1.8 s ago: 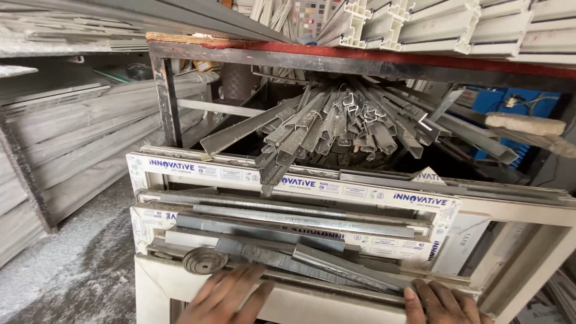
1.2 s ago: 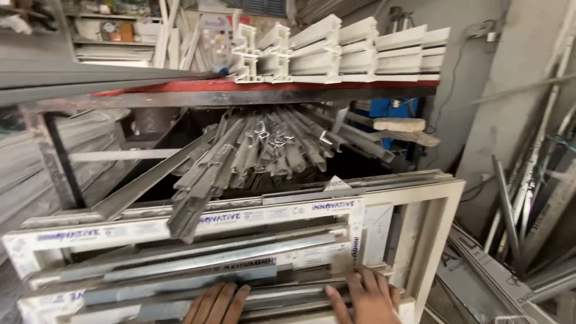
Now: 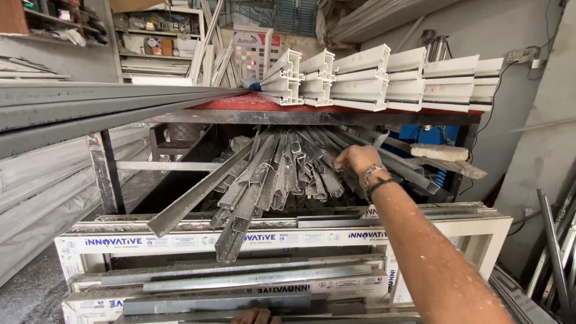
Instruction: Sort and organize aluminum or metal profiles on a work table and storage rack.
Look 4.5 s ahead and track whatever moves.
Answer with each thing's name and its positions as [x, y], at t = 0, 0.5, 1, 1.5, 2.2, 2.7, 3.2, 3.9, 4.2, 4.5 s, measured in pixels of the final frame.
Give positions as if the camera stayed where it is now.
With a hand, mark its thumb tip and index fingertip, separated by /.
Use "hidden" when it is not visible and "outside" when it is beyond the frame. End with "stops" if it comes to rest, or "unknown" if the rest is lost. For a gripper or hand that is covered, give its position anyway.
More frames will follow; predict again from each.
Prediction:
left hand: [280, 323]/[276, 316] outside/[278, 317] outside/[272, 318] [274, 323]/[271, 316] outside/[280, 321] outside/[277, 322] outside/[275, 323] outside/[277, 323] outside/[278, 321] outside/[276, 321]
right hand: [341, 157]/[337, 160] [346, 173]/[344, 179] [339, 197]/[347, 195] [321, 185]/[334, 171] [310, 191]/[312, 180] [304, 190]/[301, 183] [310, 180]/[304, 177] [320, 163]/[321, 160] [302, 186]/[311, 177] [298, 185]/[314, 181]

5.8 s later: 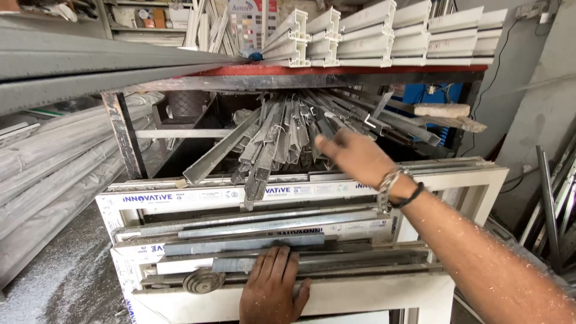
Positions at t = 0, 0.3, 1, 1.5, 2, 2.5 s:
bunch of long grey metal channels: [306, 131] [319, 132] [323, 125] [321, 147] [321, 121] [326, 118]
left hand: [307, 283]/[292, 256] [307, 279]/[292, 255] [305, 278]/[290, 253] [298, 217]/[337, 225] [311, 199]/[346, 201] [352, 174]/[343, 199]
right hand: [319, 143]/[336, 152] [336, 137]/[314, 152] [331, 153]/[317, 157] [349, 212]/[329, 234] [335, 177]/[350, 186] [349, 129]/[356, 129]

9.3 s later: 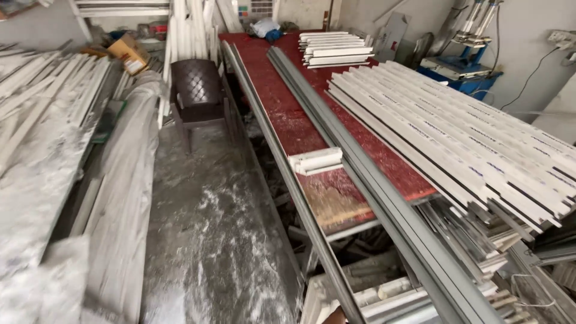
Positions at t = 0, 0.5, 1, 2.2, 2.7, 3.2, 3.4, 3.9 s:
bunch of long grey metal channels: [292, 184] [305, 136] [300, 106] [326, 130] [329, 131] [339, 138] stops
single long grey metal channel: hidden hidden hidden [309, 115] [318, 120] [302, 120] [294, 134] [281, 174]
left hand: [371, 294]/[368, 285] [316, 152]/[320, 159] [293, 88]/[298, 92] [294, 98]/[298, 93] [297, 106]/[300, 103] [281, 103]/[282, 95] [280, 111]/[280, 103] [269, 132]/[256, 122]

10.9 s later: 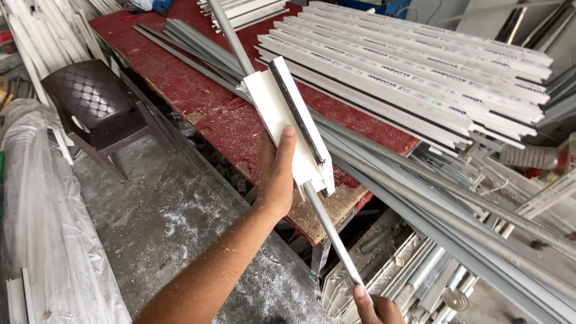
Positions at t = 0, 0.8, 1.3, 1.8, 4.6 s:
single long grey metal channel: [292, 157] [296, 156] [287, 157] [316, 192] hidden
short white PVC profile offcut: [288, 126] [292, 126] [279, 123] [327, 188] [239, 122]
left hand: [287, 133]/[283, 118] [289, 132]/[282, 115] [266, 128]/[263, 115] [323, 200]/[314, 174] unknown
right hand: [365, 292]/[371, 307] [366, 297]/outside unknown

